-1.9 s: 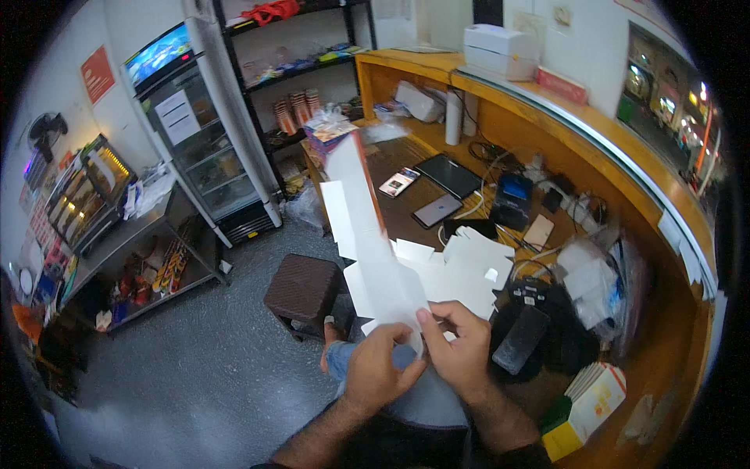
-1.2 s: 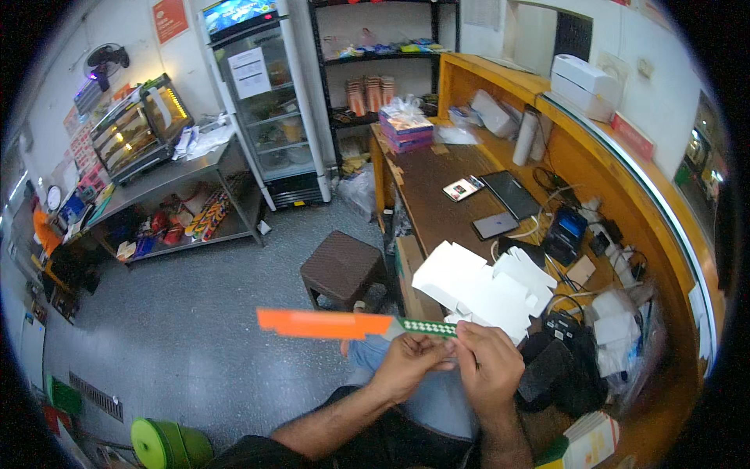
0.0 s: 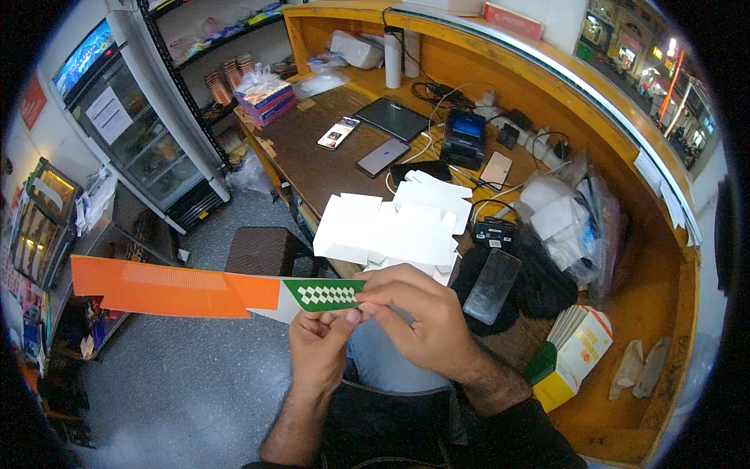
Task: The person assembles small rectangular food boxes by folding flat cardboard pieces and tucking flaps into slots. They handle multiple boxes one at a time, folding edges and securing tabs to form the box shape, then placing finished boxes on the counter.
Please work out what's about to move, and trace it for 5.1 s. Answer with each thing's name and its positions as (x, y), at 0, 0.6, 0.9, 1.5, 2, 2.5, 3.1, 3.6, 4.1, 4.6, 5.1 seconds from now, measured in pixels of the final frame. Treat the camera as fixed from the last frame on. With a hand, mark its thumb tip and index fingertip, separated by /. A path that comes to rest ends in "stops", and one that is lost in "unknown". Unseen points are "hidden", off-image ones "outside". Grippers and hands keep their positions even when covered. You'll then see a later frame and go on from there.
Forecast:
printed cardboard food box: (229, 294) (228, 319) (223, 277) (311, 259) (307, 282) (290, 289) (297, 298) (323, 281) (333, 290) (341, 290) (358, 299)
left hand: (351, 312)/(350, 298) (334, 330)/(319, 299) (324, 314)/(311, 289) (270, 314)/(292, 292) (324, 309)/(287, 269) (304, 311)/(282, 295) (329, 328)/(303, 326) (335, 305)/(327, 290) (350, 307)/(342, 294) (358, 312)/(343, 295) (376, 321)/(375, 298)
right hand: (371, 310)/(366, 298) (355, 336)/(347, 316) (348, 338)/(337, 326) (354, 325)/(332, 268) (347, 337)/(337, 305) (359, 310)/(356, 297) (374, 333)/(374, 314) (393, 303)/(383, 293) (380, 313)/(382, 304) (383, 311)/(387, 304) (399, 309)/(405, 305)

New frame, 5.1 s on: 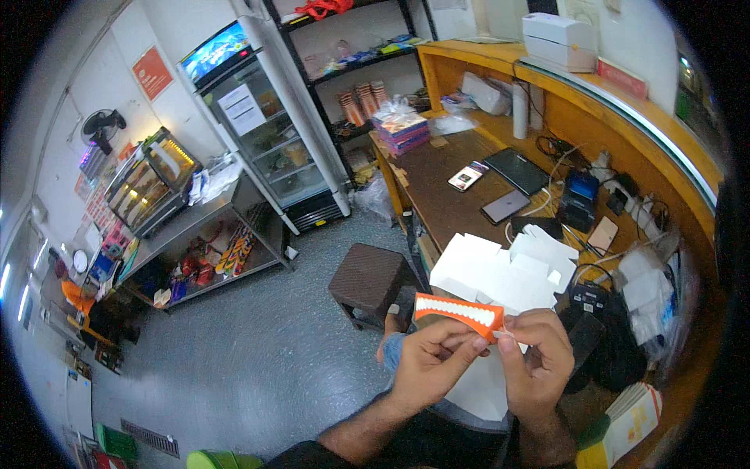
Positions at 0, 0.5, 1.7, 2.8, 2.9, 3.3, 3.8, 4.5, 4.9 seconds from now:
printed cardboard food box: (469, 325) (455, 327) (447, 332) (449, 382) (434, 354) (441, 265) (409, 292) (384, 327) (385, 328)
left hand: (477, 347)/(481, 328) (476, 349)/(481, 329) (439, 355)/(455, 329) (391, 293)/(383, 318) (339, 269)/(348, 297) (311, 299)/(278, 281) (414, 322)/(416, 305) (444, 330)/(426, 306) (443, 333)/(437, 308)
right hand: (500, 340)/(506, 336) (482, 353)/(495, 347) (455, 361)/(474, 294) (486, 343)/(452, 336) (541, 314)/(482, 292) (497, 321)/(489, 296) (461, 348)/(464, 317) (470, 326)/(471, 320) (470, 330)/(470, 325)

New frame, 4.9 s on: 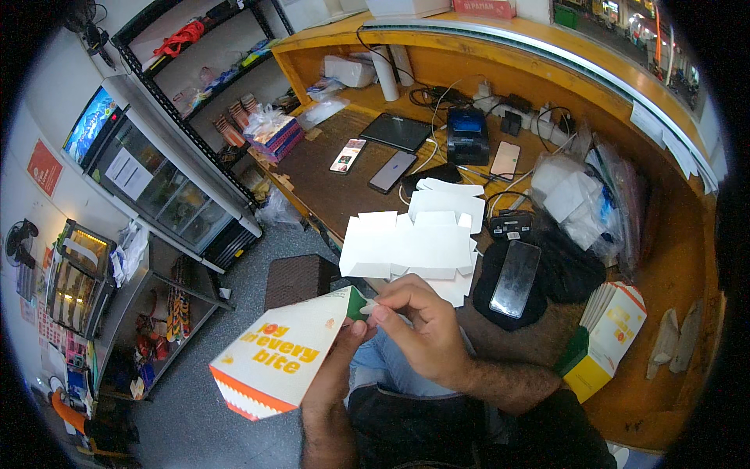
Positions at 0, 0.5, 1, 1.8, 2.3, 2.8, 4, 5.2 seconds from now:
printed cardboard food box: (295, 344) (299, 344) (312, 352) (298, 323) (363, 269) (373, 300) (304, 317) (311, 308)
left hand: (356, 326)/(342, 304) (358, 329)/(336, 300) (337, 336)/(312, 309) (290, 325)/(295, 316) (376, 332)/(364, 309) (372, 331)/(354, 315) (351, 323)/(356, 327) (363, 319)/(365, 313)
right hand: (377, 315)/(376, 310) (374, 323)/(374, 315) (367, 351)/(364, 338) (373, 354)/(351, 299) (380, 319)/(379, 305) (388, 323)/(384, 300) (372, 338)/(361, 312) (376, 307)/(380, 303)

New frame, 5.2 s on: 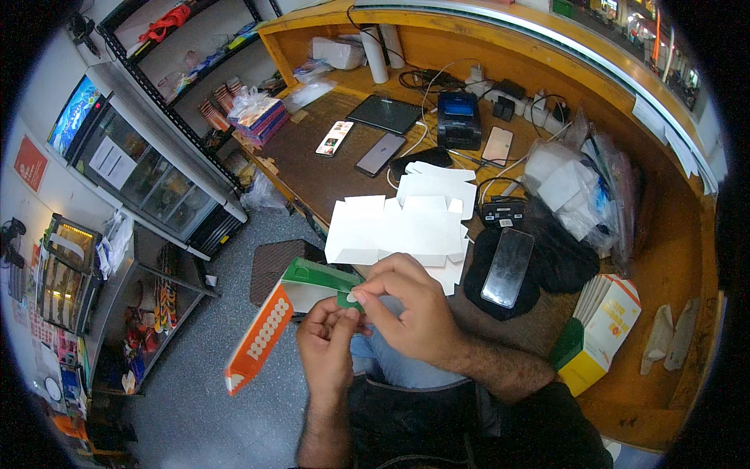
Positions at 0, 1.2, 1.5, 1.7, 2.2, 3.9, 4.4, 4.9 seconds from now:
printed cardboard food box: (295, 299) (290, 299) (300, 335) (290, 335) (335, 320) (309, 315) (328, 319) (314, 309)
left hand: (350, 309)/(352, 303) (349, 317)/(343, 293) (344, 320)/(334, 293) (334, 322)/(323, 294) (264, 332)/(284, 317) (344, 335)/(333, 324) (349, 330)/(341, 313) (346, 329)/(340, 316)
right hand: (364, 298)/(368, 294) (366, 311)/(366, 301) (360, 326)/(352, 311) (356, 338)/(344, 322) (366, 330)/(342, 281) (363, 341)/(367, 328) (368, 326)/(367, 318) (361, 330)/(363, 323)

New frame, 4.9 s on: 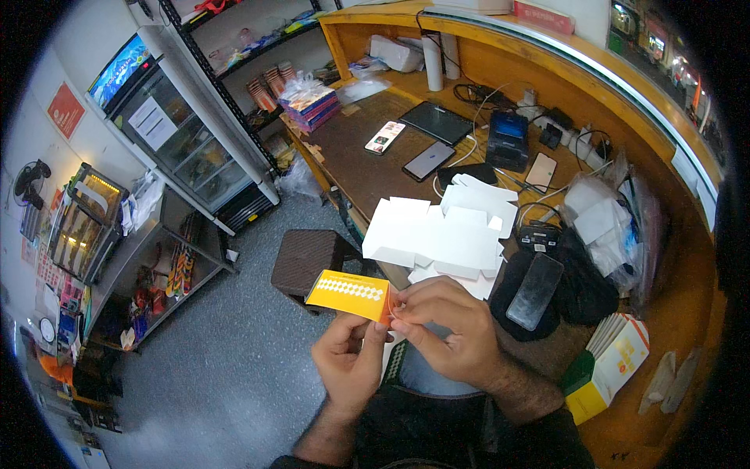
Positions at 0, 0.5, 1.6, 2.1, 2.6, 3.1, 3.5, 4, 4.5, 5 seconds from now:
printed cardboard food box: (355, 299) (357, 300) (362, 290) (357, 284) (357, 290) (367, 294) (357, 304) (343, 324) (350, 290) (372, 286)
left hand: (381, 324)/(377, 310) (391, 325)/(384, 305) (360, 315)/(353, 292) (397, 319)/(387, 307) (385, 317)/(380, 313) (387, 318)/(382, 310) (379, 322)/(368, 293) (378, 340)/(359, 302) (341, 326)/(341, 284) (346, 310)/(347, 292)
right hand: (400, 326)/(404, 320) (400, 334)/(408, 322) (391, 333)/(393, 284) (406, 308)/(409, 294) (403, 316)/(405, 308) (404, 316)/(405, 313) (390, 330)/(397, 317) (390, 342)/(385, 329) (381, 355)/(397, 249) (391, 309)/(391, 294)

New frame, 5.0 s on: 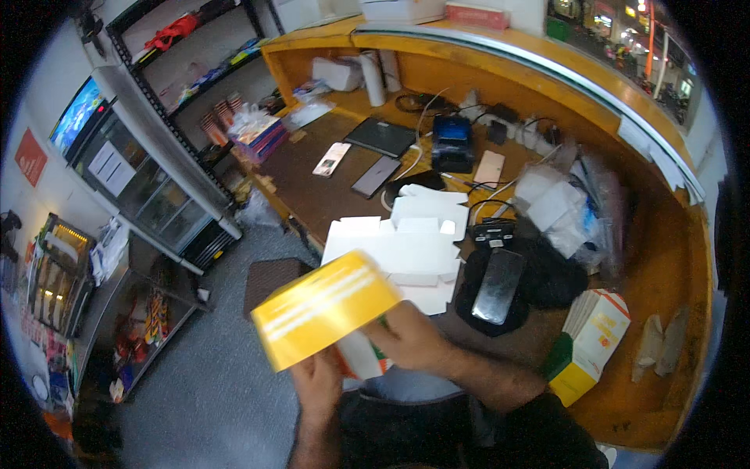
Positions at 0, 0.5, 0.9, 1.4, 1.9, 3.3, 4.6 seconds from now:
printed cardboard food box: (326, 311) (330, 334) (340, 367) (354, 409) (371, 452) (553, 354) outside
left hand: (306, 337)/(305, 320) (299, 354)/(289, 348) (302, 387)/(290, 378) (237, 394)/(233, 393) (301, 353)/(317, 360) (360, 366)/(370, 374) outside
right hand: (346, 330)/(346, 315) (342, 351)/(315, 309) (349, 395)/(315, 349) (315, 421)/(288, 379) (363, 430)/(319, 410) (560, 321)/(573, 286) (436, 290)/(437, 264)

